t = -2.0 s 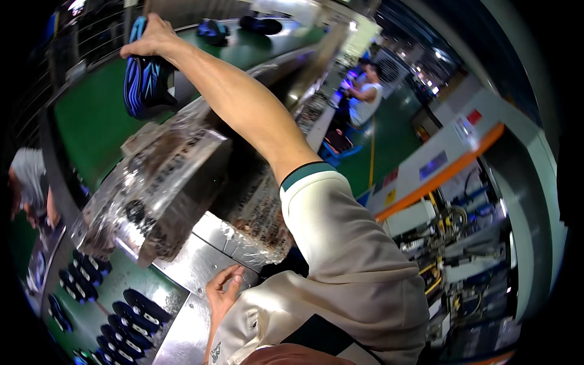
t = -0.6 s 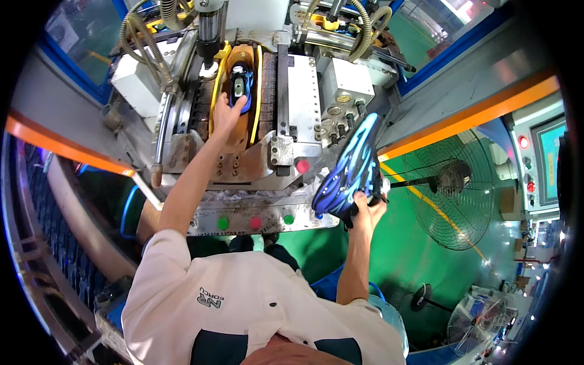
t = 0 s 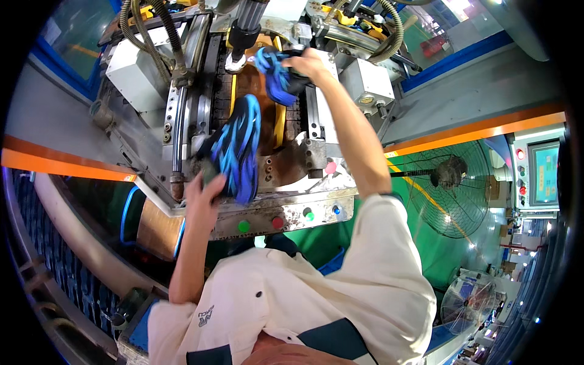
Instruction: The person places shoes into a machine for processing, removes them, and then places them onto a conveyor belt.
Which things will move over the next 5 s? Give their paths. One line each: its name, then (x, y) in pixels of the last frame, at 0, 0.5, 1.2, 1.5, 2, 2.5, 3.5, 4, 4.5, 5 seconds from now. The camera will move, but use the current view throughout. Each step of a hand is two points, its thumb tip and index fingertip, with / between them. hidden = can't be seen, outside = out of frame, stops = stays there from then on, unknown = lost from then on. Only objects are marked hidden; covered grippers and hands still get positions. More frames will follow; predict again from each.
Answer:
black and blue sneaker: (233, 151) (180, 304) (237, 359) outside outside stops
black and blue sneaker: (278, 75) (241, 79) (244, 149) (244, 149) (244, 149) (244, 149) (244, 149) (285, 88) (257, 101) (159, 266)
black and blue sneaker: hidden hidden hidden hidden hidden hidden (212, 281) (363, 171) (337, 93) (258, 83)
left hand: (218, 178)/(218, 168) (194, 323)/(192, 316) (245, 346)/(243, 341) (239, 361)/(239, 357) outside (229, 345)/(225, 342) (228, 305)/(201, 283) (290, 107)/(267, 100) (255, 105)/(252, 103) (168, 294)/(156, 284)
right hand: (282, 64)/(299, 60) (240, 92)/(251, 65) (180, 235)/(174, 234) outside unknown

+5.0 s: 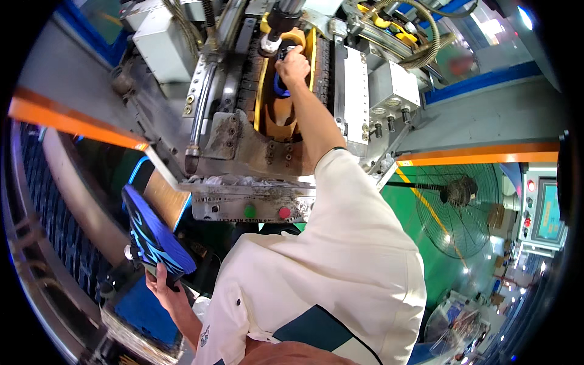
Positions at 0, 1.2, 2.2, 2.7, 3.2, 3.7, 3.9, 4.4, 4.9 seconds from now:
black and blue sneaker: (157, 237) (228, 348) (239, 359) stops
black and blue sneaker: (286, 71) hidden hidden hidden (371, 127) (306, 67) (294, 59) (225, 153) (178, 277)
black and blue sneaker: hidden hidden hidden outside (243, 225) (379, 174) (388, 169) (291, 64) (276, 60)
left hand: (162, 267)/(151, 256) (231, 345)/(233, 344) (230, 352)/(235, 359) outside/(144, 361) (259, 267)/(210, 231) (304, 80)/(279, 70) (297, 74)/(277, 64) (205, 191)/(204, 178) (186, 301)/(186, 291)
right hand: (282, 63)/(298, 54) (101, 342)/(97, 340) unknown

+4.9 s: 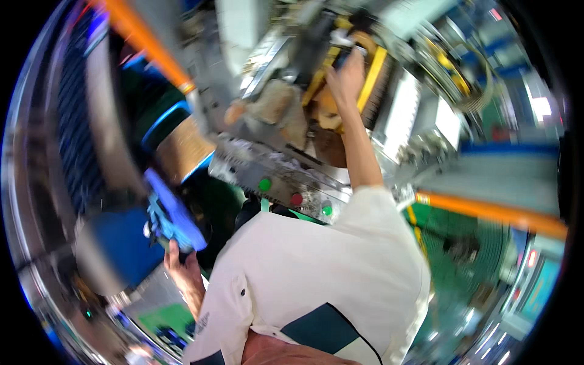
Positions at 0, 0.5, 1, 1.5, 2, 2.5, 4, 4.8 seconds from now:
black and blue sneaker: (173, 214) (188, 285) (185, 316) (178, 322) stops
black and blue sneaker: (342, 58) (328, 87) stops
black and blue sneaker: hidden hidden hidden hidden hidden hidden (20, 238) (52, 313)
left hand: (169, 243)/(173, 235) (198, 289)/(201, 285) (190, 313)/(193, 316) (154, 321)/(153, 312) (94, 345)/(78, 321) (97, 344)/(49, 304) unknown
right hand: (330, 64)/(354, 48) (245, 156)/(243, 147) (124, 194)/(123, 185) (73, 200)/(71, 196) (77, 215)/(79, 211) (79, 225)/(80, 221) (81, 231)/(76, 229) (85, 239)/(75, 234)

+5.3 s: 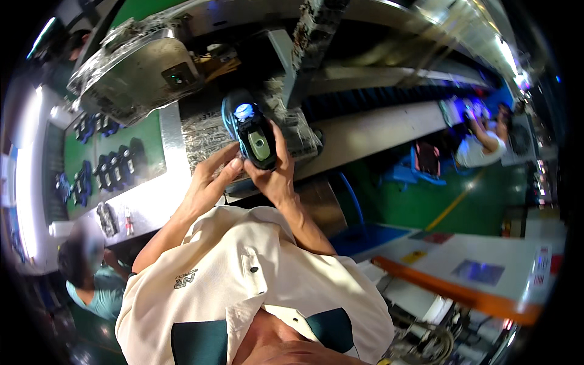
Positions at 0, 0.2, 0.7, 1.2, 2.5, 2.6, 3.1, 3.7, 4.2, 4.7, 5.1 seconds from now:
black and blue sneaker: hidden hidden hidden outside outside (342, 361) (291, 308) (188, 248) (145, 142) (132, 104) (130, 106)
black and blue sneaker: (249, 130) (257, 125) (261, 124) (261, 201) outside (348, 348) (356, 354) (352, 359) stops
left hand: (240, 163)/(237, 144) (232, 169)/(227, 142) (226, 172)/(226, 149) (240, 207)/(262, 200) (341, 357)/(342, 351) (328, 334)/(338, 318) (257, 289)/(259, 278) (184, 241)/(186, 237) (148, 144)/(149, 148) (142, 116)/(131, 110) (182, 175)/(186, 175)
right hand: (247, 159)/(273, 123) (255, 159)/(278, 125) (256, 134)/(275, 103) (240, 261)/(286, 260) outside (360, 363)/outside (353, 354)/(361, 359) (322, 294)/(328, 291) (293, 7)/outside outside outside

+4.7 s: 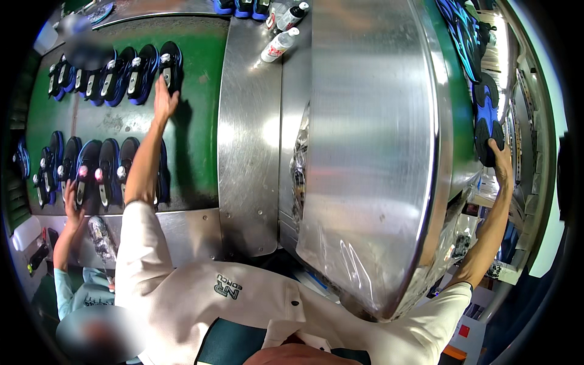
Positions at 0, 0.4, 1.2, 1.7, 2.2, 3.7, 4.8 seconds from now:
black and blue sneaker: (313, 353) (313, 353) (313, 353) (313, 353) (316, 347) (262, 290) (168, 155)
black and blue sneaker: (488, 119) (502, 147) (357, 362) outside outside (330, 364) hidden
left hand: (175, 91)/(161, 73) (256, 232)/(258, 230) (351, 352)/(349, 346) outside (312, 354)/(322, 346) (261, 298)/(256, 293) (177, 176)/(157, 169)
right hand: (490, 139)/(489, 135) (492, 133)/(520, 115) outside/(366, 363) outside outside (319, 323)/(325, 322) unknown

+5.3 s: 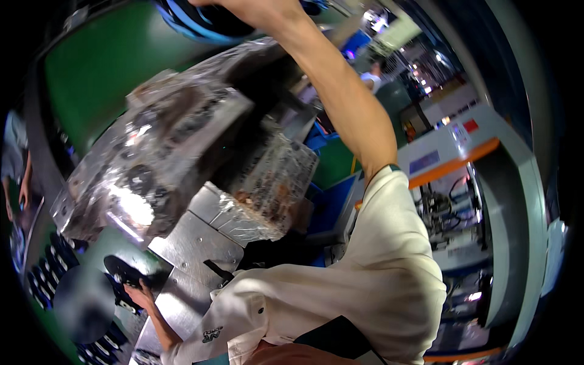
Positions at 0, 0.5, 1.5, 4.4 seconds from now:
black and blue sneaker: (125, 275) hidden hidden (213, 328)
black and blue sneaker: hidden hidden (404, 278) (301, 291)
black and blue sneaker: (208, 20) (376, 250) (402, 335) hidden
left hand: (139, 276)/(122, 278) (366, 243)/(369, 244) (396, 285)/(396, 272) (292, 298)/(286, 295)
right hand: outside (388, 248)/(393, 237) (403, 336)/(404, 343) (454, 247)/(458, 250)

